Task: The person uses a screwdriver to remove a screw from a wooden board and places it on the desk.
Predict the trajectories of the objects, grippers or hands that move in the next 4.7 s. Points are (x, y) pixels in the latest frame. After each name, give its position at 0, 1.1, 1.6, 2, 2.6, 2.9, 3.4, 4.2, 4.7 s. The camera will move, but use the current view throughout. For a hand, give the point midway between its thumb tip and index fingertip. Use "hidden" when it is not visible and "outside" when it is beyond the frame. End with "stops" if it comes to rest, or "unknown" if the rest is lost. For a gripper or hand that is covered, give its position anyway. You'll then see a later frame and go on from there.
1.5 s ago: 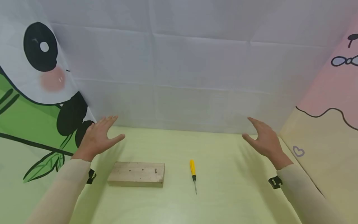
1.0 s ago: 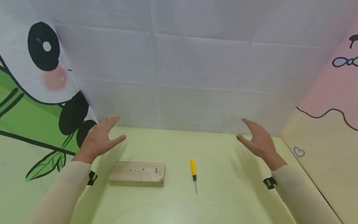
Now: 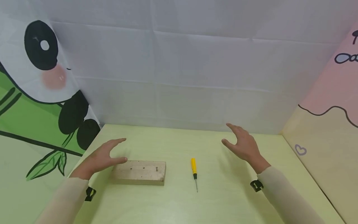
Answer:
yellow-handled screwdriver: (195, 173) (195, 173) (195, 173) (195, 172) (195, 172) (195, 172) (189, 161) (166, 151) (159, 152)
left hand: (122, 148) (122, 165) (122, 167) stops
right hand: (219, 132) (197, 147) (188, 155) (186, 161) (186, 161) (186, 161) (179, 151) (161, 143) (154, 145)

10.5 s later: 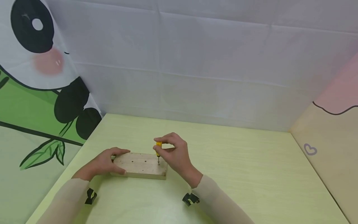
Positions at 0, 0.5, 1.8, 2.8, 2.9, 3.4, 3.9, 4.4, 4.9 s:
yellow-handled screwdriver: (158, 152) (156, 153) (155, 153) (155, 152) (155, 152) (156, 151) (159, 149) (162, 146) (163, 146)
right hand: (150, 144) (149, 144) (147, 144) (149, 142) (149, 142) (150, 141) (151, 140) (154, 137) (156, 137)

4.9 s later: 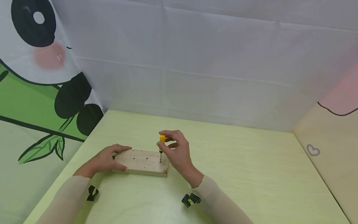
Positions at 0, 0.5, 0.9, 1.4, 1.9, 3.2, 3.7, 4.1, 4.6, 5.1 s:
yellow-handled screwdriver: (162, 147) (160, 149) (157, 149) (158, 150) (157, 153) stops
small metal screw: (161, 161) (158, 163) (156, 163) (157, 164) (155, 166) (155, 166) (154, 166) stops
right hand: (154, 138) (153, 139) (153, 139) (153, 140) (151, 142) stops

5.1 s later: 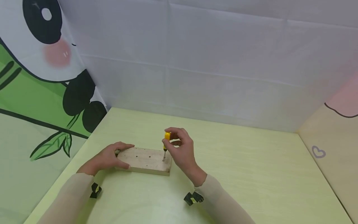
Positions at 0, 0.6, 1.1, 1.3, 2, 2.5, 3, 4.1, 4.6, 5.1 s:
yellow-handled screwdriver: (166, 146) (167, 146) (167, 146) (166, 147) (167, 147) (168, 146) (167, 147) (170, 142) (174, 138) (182, 136)
left hand: (128, 156) (128, 155) (129, 155) (128, 156) (129, 156) (128, 156) (129, 156) (131, 155) (136, 148) (148, 147)
right hand: (160, 136) (160, 136) (162, 137) (162, 138) (163, 138) (163, 137) (163, 139) (165, 133) (169, 128) (177, 125)

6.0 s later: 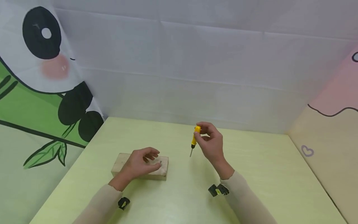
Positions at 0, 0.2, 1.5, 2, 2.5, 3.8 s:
yellow-handled screwdriver: (195, 141) (200, 141) (233, 146) (242, 146) (248, 150) (237, 158)
small metal screw: (161, 162) (161, 162) (158, 165) (159, 164) (165, 161) (193, 154)
left hand: (156, 159) (157, 160) (154, 165) (154, 166) (161, 161) (187, 154)
right hand: (190, 129) (196, 129) (229, 132) (238, 134) (243, 137) (230, 142)

